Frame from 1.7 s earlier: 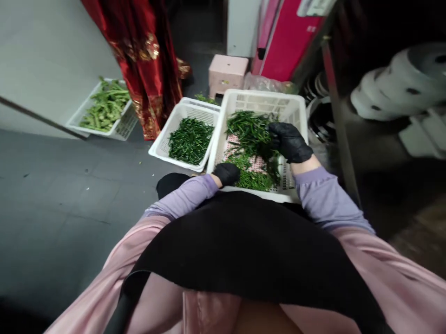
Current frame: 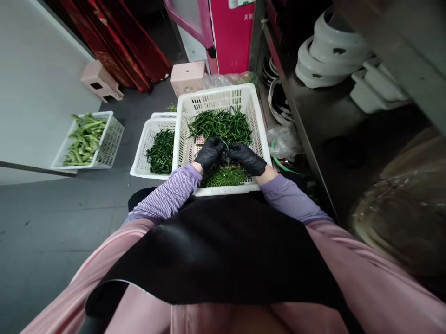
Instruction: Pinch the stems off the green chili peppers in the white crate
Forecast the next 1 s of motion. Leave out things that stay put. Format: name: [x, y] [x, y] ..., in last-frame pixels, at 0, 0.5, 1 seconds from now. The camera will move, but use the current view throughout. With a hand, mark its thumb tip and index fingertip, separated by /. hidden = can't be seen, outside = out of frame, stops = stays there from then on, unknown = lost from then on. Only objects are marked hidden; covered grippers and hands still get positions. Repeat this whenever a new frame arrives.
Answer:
handful of green chili peppers: [226, 150] [233, 147] [248, 140]
left hand: [230, 141]/[224, 142] [223, 156]/[219, 164] [230, 168]/[233, 164]
right hand: [222, 156]/[223, 153] [226, 142]/[229, 145] [242, 131]/[245, 135]

